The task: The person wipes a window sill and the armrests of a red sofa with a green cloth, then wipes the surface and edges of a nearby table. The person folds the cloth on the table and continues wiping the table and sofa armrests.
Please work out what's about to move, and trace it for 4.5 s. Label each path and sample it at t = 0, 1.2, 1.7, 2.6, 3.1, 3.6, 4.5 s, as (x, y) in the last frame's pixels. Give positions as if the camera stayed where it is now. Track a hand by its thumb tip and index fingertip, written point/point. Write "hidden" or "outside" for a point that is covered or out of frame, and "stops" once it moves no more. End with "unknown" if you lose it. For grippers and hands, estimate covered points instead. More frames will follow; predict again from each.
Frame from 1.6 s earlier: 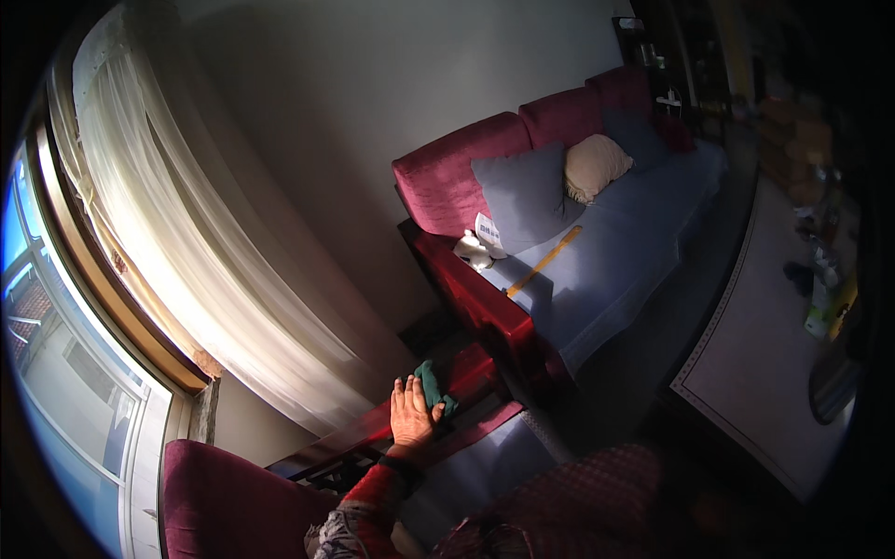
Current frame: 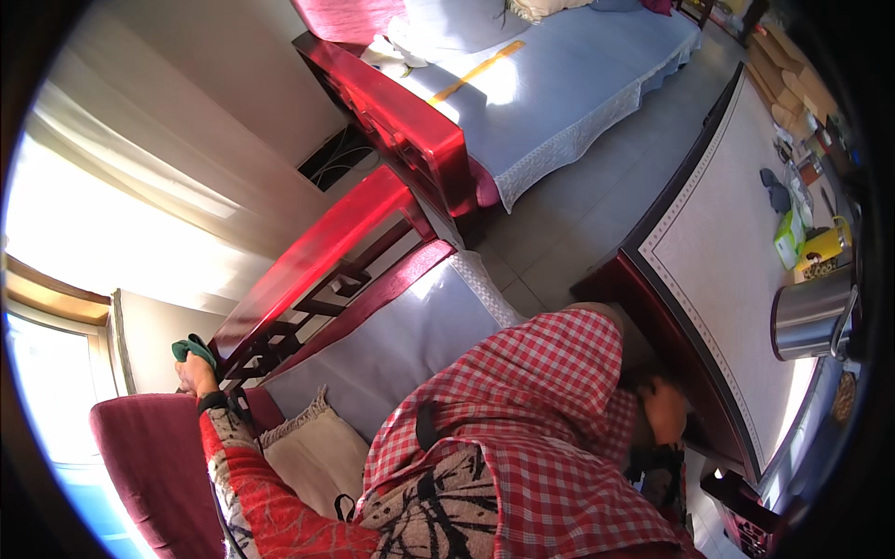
green cloth: (193, 349) (328, 257) (251, 357) (267, 362) (290, 343) (333, 295) (395, 237)
left hand: (190, 347)/(182, 359) (324, 280)/(322, 253) (255, 364)/(226, 364) (250, 364)/(240, 366) (293, 343)/(278, 338) (316, 295)/(295, 279) (396, 265)/(393, 235)

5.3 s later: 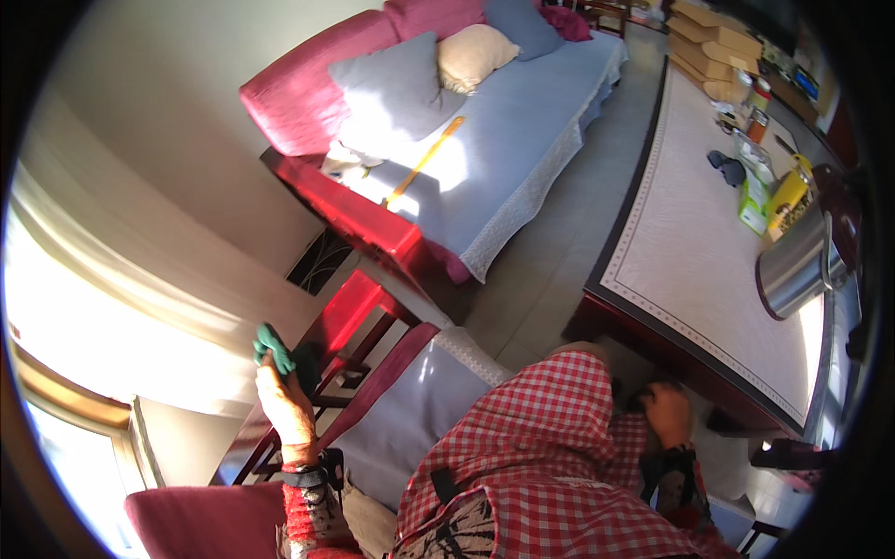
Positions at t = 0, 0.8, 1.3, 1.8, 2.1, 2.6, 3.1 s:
green cloth: (284, 356) (363, 270) (387, 364) (392, 232) (389, 235) (428, 296) (648, 347)
left hand: (291, 374)/(274, 350) (367, 305)/(373, 288) (372, 368)/(370, 344) (411, 249)/(409, 220) (387, 226)/(381, 216) (433, 299)/(436, 275) (631, 327)/(638, 304)
right hand: (644, 400)/(649, 390) (643, 414)/(648, 409) (648, 410)/(654, 404) (652, 414)/(657, 407) (651, 414)/(657, 411) (645, 410)/(648, 410) (662, 402)/(667, 366)

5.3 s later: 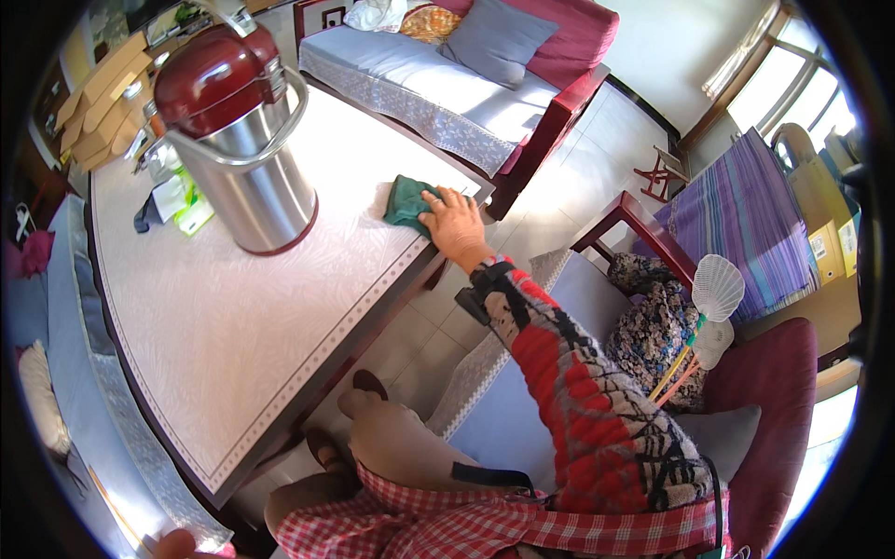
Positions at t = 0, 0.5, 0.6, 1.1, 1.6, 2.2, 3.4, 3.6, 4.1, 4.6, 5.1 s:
green cloth: (411, 203) (434, 165) (411, 163) (343, 172) (318, 304) (455, 199) (442, 298) (457, 289) (457, 255) (422, 284) (440, 272)
right hand: (421, 217)/(426, 194) (430, 179)/(448, 153) (407, 178)/(423, 150) (331, 195)/(330, 173) (306, 343)/(296, 307) (449, 216)/(461, 197) (452, 287)/(443, 294) (451, 288)/(438, 289) (467, 251)/(459, 249) (421, 277)/(425, 266) (450, 261)/(433, 259)

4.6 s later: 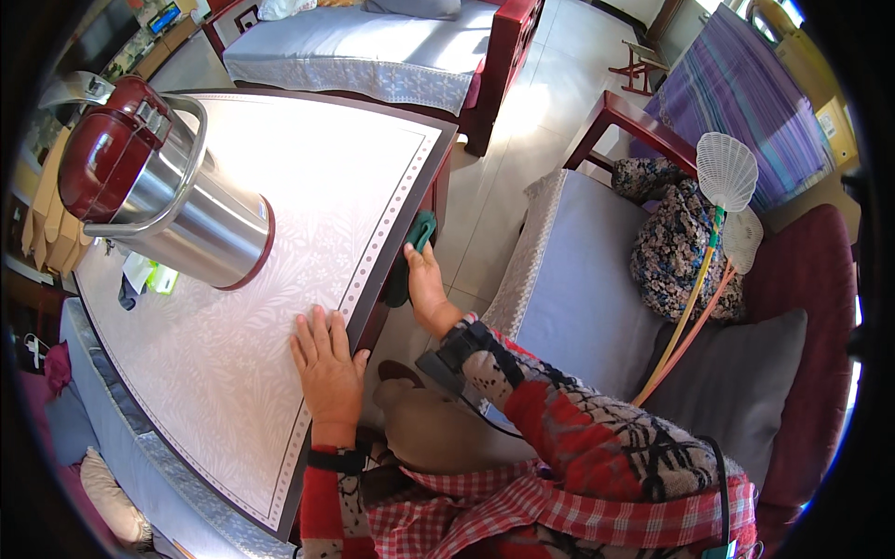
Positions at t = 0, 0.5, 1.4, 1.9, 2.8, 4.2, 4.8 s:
green cloth: (411, 252) (430, 230) (370, 337) (324, 461) (317, 492) (423, 265) (382, 333)
left hand: (361, 355)/(333, 313) (361, 360)/(335, 318) (264, 541)/(240, 500) outside outside outside outside
right hand: (406, 246)/(410, 232) (437, 216)/(419, 219) (362, 318)/(354, 323) (295, 454)/(297, 458) (301, 486)/(296, 484) (419, 227)/(400, 238) (374, 288)/(356, 301)

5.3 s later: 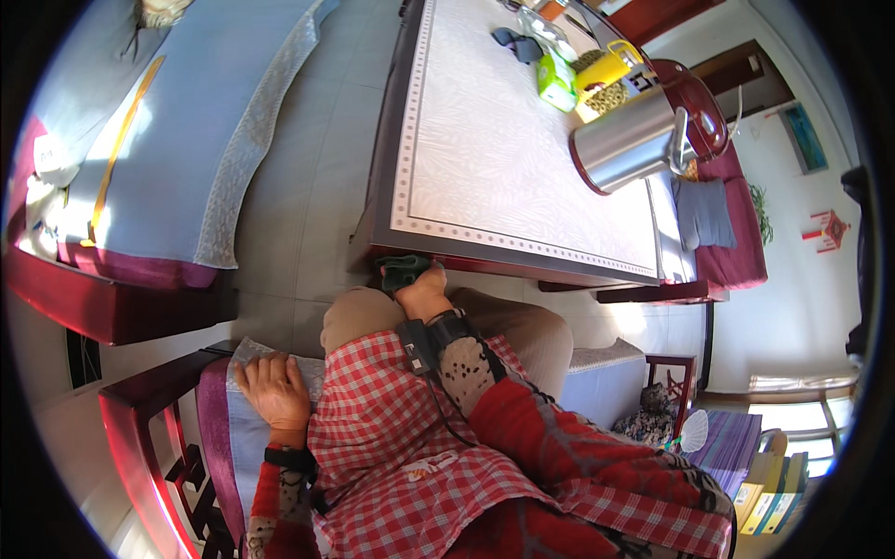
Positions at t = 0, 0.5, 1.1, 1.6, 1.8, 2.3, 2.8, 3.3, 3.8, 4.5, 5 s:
green cloth: (401, 270) (381, 267) (361, 291) (350, 300) (358, 304) (411, 291) (456, 356) (366, 361) (336, 218) (344, 238) (339, 253)
left hand: (289, 360)/(283, 357) (293, 360)/(287, 356) (291, 370)/(285, 364) (294, 379)/(285, 377) (293, 380)/(284, 375) (289, 361)/(284, 360) (352, 366)/(357, 339) (360, 376)/(361, 354) (348, 254)/(342, 230) (356, 242)/(356, 252) (350, 253)/(347, 265)
right hand: (430, 258)/(408, 248) (406, 257)/(381, 249) (367, 295)/(364, 284) (374, 306)/(366, 308) (381, 302)/(369, 305) (429, 299)/(413, 284) (504, 384)/(448, 340) (397, 343)/(376, 317) (460, 219)/(468, 182) (461, 227)/(472, 187) (467, 233)/(481, 193)

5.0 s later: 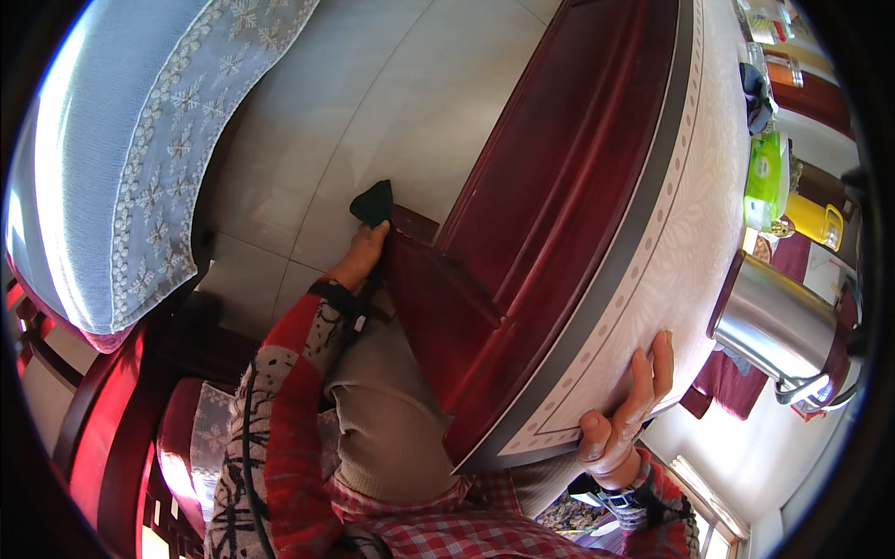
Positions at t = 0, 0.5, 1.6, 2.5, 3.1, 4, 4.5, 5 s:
green cloth: (372, 204) (391, 235) (554, 43) (543, 147) (417, 348) hidden hidden hidden
left hand: (387, 219)/(377, 218) (403, 264)/(396, 247) (564, 43)/(554, 18) (539, 165)/(554, 130) (429, 358)/(438, 320) unknown
right hand: (587, 418)/(636, 353) (572, 400)/(628, 343) (569, 413)/(621, 352) (564, 394)/(622, 341) (575, 363)/(627, 317) (579, 338)/(625, 302) (588, 341)/(628, 302) (592, 356)/(632, 312)

